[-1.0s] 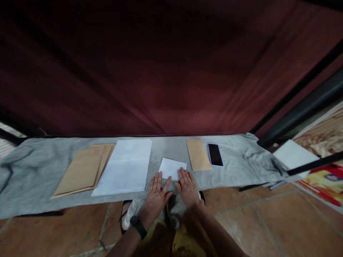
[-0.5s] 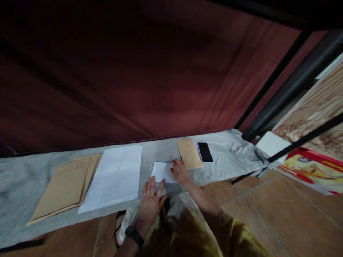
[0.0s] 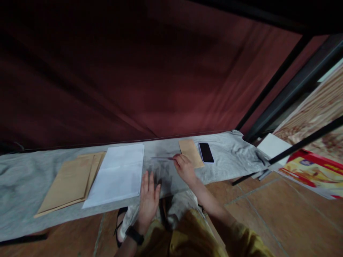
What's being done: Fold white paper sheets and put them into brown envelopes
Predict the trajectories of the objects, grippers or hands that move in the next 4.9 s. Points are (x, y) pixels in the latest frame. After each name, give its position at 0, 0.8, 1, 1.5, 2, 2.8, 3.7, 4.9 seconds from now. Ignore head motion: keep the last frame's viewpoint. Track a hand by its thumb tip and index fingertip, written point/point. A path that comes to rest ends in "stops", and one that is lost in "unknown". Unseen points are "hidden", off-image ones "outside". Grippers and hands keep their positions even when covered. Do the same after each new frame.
folded white paper: (163, 159) (168, 176) (169, 176) (169, 172) (172, 177) (171, 176) (169, 180) (170, 173)
brown envelope: (68, 183) (68, 183) (68, 183) (68, 183) (68, 183) (68, 183) (68, 183) (59, 184)
left hand: (159, 187)/(152, 174) (173, 191)/(170, 176) (172, 193)/(170, 178) (168, 187)/(171, 173) (169, 188)/(170, 175) (165, 181)/(166, 169) (159, 182)/(157, 172) (54, 199)/(39, 209)
right hand: (175, 163)/(170, 161) (173, 178)/(169, 172) (170, 179)/(168, 171) (171, 181)/(168, 173) (175, 183)/(176, 172) (174, 185)/(172, 175) (173, 190)/(172, 178) (175, 174)/(175, 166)

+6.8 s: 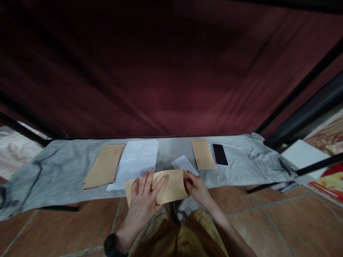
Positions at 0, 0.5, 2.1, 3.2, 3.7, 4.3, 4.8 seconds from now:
brown envelope: (160, 188) (161, 186) (166, 185) (176, 195) (180, 198) (180, 208) (180, 209)
left hand: (164, 199)/(163, 178) (164, 197)/(164, 178) (167, 198)/(170, 175) (176, 205)/(183, 187) (181, 211)/(190, 191) (178, 213)/(192, 204) (175, 215)/(191, 207)
right hand: (185, 181)/(180, 181) (190, 179)/(187, 177) (185, 176)/(184, 177) (190, 202)/(185, 195) unknown

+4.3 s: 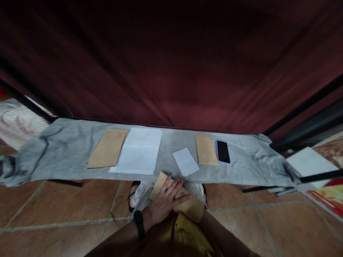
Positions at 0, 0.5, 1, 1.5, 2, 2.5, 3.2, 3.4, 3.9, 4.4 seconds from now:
folded white paper: (185, 162) (185, 162) (185, 162) (188, 159) (187, 158) (198, 156) (196, 167) (196, 167) (193, 167) (192, 169)
brown envelope: (178, 198) (178, 199) (170, 188) (160, 170) (163, 167) (155, 164) (153, 167) stops
left hand: (175, 202)/(191, 195) (172, 203)/(189, 198) (169, 200)/(180, 182) (156, 180)/(161, 162) (159, 176)/(153, 160) (154, 173)/(148, 156) (151, 175)/(154, 159) (151, 175)/(156, 159) (150, 177)/(158, 159) (150, 178)/(159, 160)
right hand: (162, 195)/(161, 182) (166, 192)/(167, 183) (191, 180)/(190, 176) (195, 167)/(195, 160) (192, 168)/(194, 163) (207, 163)/(206, 161) (204, 165)/(199, 165) (202, 166)/(197, 166) (200, 167)/(196, 166) (199, 167)/(194, 166)

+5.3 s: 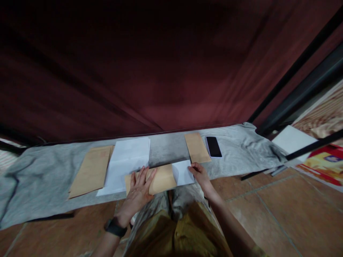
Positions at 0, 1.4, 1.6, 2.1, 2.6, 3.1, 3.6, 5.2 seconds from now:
brown envelope: (153, 181) (168, 168) (173, 158) (169, 161) (166, 160) stops
left hand: (149, 191)/(155, 171) (161, 181)/(164, 164) (164, 177)/(157, 163) (176, 181)/(171, 173) (171, 179)/(165, 172) (169, 179)/(165, 174) (167, 178)/(164, 174) (165, 177)/(160, 168)
right hand: (189, 167)/(190, 170) (184, 169)/(184, 169) (186, 167)/(187, 168) (178, 173)/(180, 170) (175, 174)/(176, 172) (177, 174)/(179, 174) (181, 179)/(175, 175) (170, 183)/(171, 172)

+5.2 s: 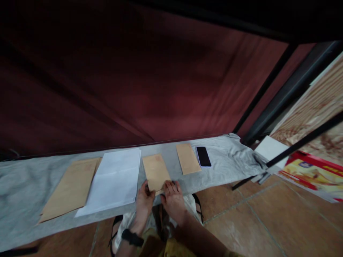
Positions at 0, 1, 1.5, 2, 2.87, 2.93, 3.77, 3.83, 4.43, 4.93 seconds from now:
brown envelope: (156, 173) (187, 156) stops
white paper sheet: (113, 180) (113, 180) (113, 180) (113, 180) (117, 181) (118, 181) (167, 170) (167, 166) (160, 182) (157, 175)
left hand: (155, 190)/(150, 181) (186, 174)/(185, 173) (184, 170)/(184, 167) (183, 169)/(181, 164) (123, 212)/(131, 200) (123, 211)/(133, 199) (159, 196)/(158, 185) (157, 189)/(154, 179) (153, 182)/(153, 179) (147, 174)/(146, 165)
right hand: (161, 197)/(162, 185) (187, 170)/(188, 176) (189, 167)/(189, 173) (189, 169)/(189, 174) (165, 183)/(162, 184) (165, 183)/(161, 184) (176, 168)/(174, 165) (176, 167)/(173, 163) (156, 193)/(153, 189) (164, 186)/(162, 178)

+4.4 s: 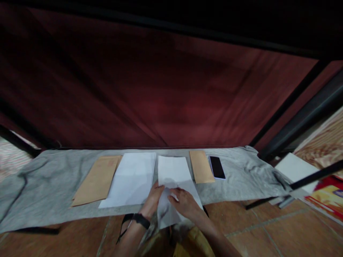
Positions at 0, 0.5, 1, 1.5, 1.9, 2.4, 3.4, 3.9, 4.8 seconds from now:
white paper sheet: (176, 186) (172, 179) (173, 177) stops
left hand: (169, 185)/(168, 182) (162, 177)/(161, 167) (175, 199)/(176, 190) (176, 197)/(176, 186) (175, 196)/(176, 185) (175, 182)/(176, 172) (174, 193)/(173, 181) (169, 197)/(165, 185) (173, 204)/(170, 186)
right hand: (170, 196)/(168, 192) (177, 191)/(175, 182) (170, 187)/(166, 181) (172, 166)/(170, 160) (173, 174)/(171, 166) (176, 185)/(174, 175) (176, 183)/(174, 174) (175, 184)/(174, 175) (186, 206)/(184, 190)

